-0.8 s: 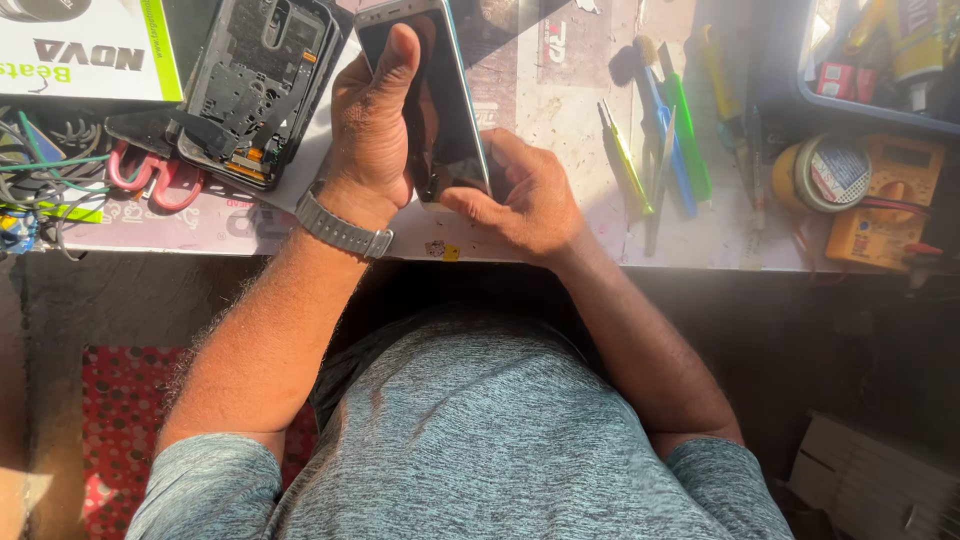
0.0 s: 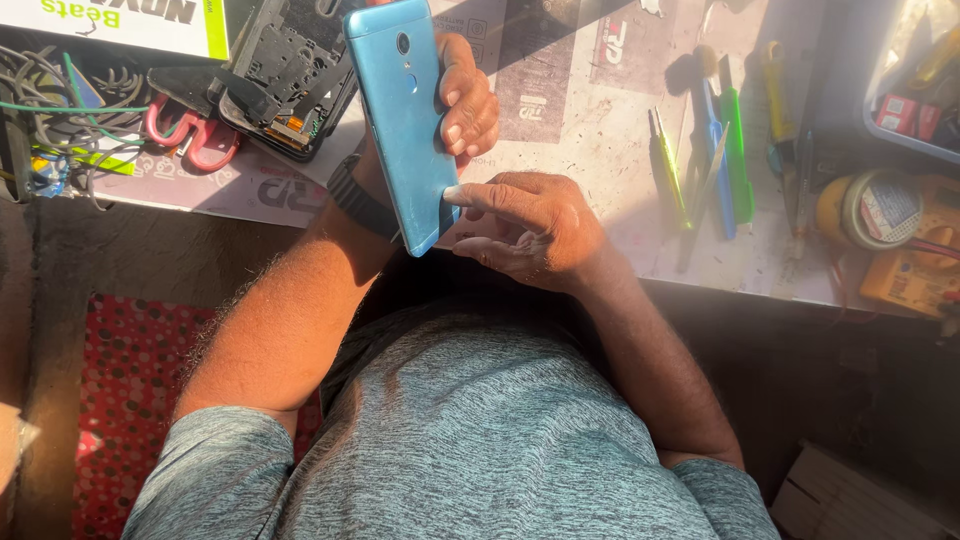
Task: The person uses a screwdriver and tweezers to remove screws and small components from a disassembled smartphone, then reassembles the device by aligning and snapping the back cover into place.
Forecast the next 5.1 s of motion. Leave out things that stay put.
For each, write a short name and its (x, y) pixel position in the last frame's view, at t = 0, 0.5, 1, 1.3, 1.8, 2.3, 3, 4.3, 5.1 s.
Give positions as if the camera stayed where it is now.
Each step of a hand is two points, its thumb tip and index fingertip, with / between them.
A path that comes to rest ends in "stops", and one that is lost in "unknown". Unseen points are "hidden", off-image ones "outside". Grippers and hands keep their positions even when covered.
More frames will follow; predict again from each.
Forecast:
blue smartphone with cracked screen: (405, 123) (417, 124) (420, 123) (422, 127) (429, 135) (437, 138) (472, 137) (444, 129) (449, 144)
left hand: (383, 51)/(442, 98) (380, 4)/(446, 104) (390, 11)/(450, 103) (399, 29)/(458, 106) (419, 19)/(464, 118) (437, 25)/(473, 121) (459, 35)/(481, 128) (453, 42)/(429, 75) (480, 61)/(476, 64)
right hand: (461, 251)/(453, 192) (462, 245)/(457, 193) (467, 240)/(459, 188) (466, 238)/(459, 190) (464, 240)/(460, 195) (460, 238)/(460, 196) (463, 234)/(467, 198) (521, 179)/(530, 160) (490, 194)/(524, 163)

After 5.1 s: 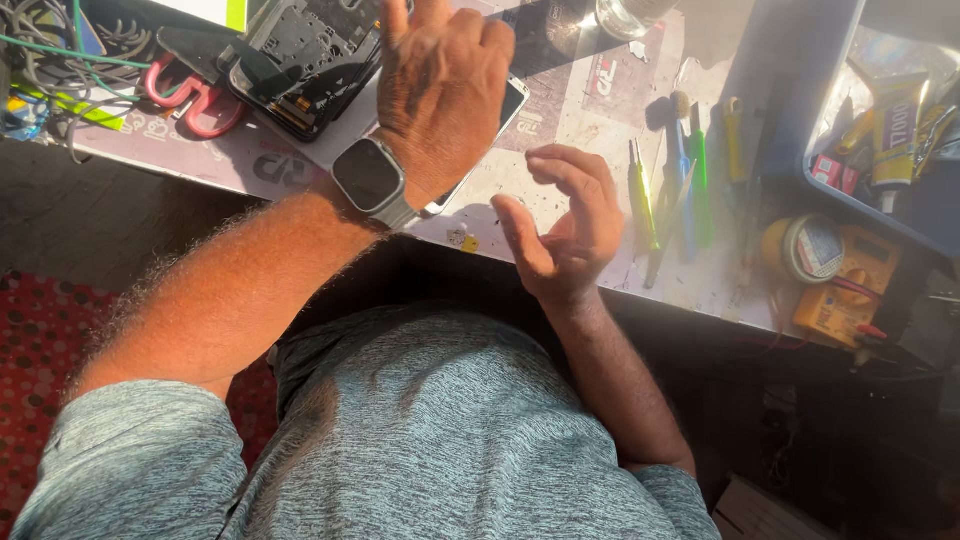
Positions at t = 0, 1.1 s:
left hand: (489, 58)/(484, 60) (588, 128)/(587, 100)
right hand: (495, 195)/(532, 166) (481, 273)/(551, 225)

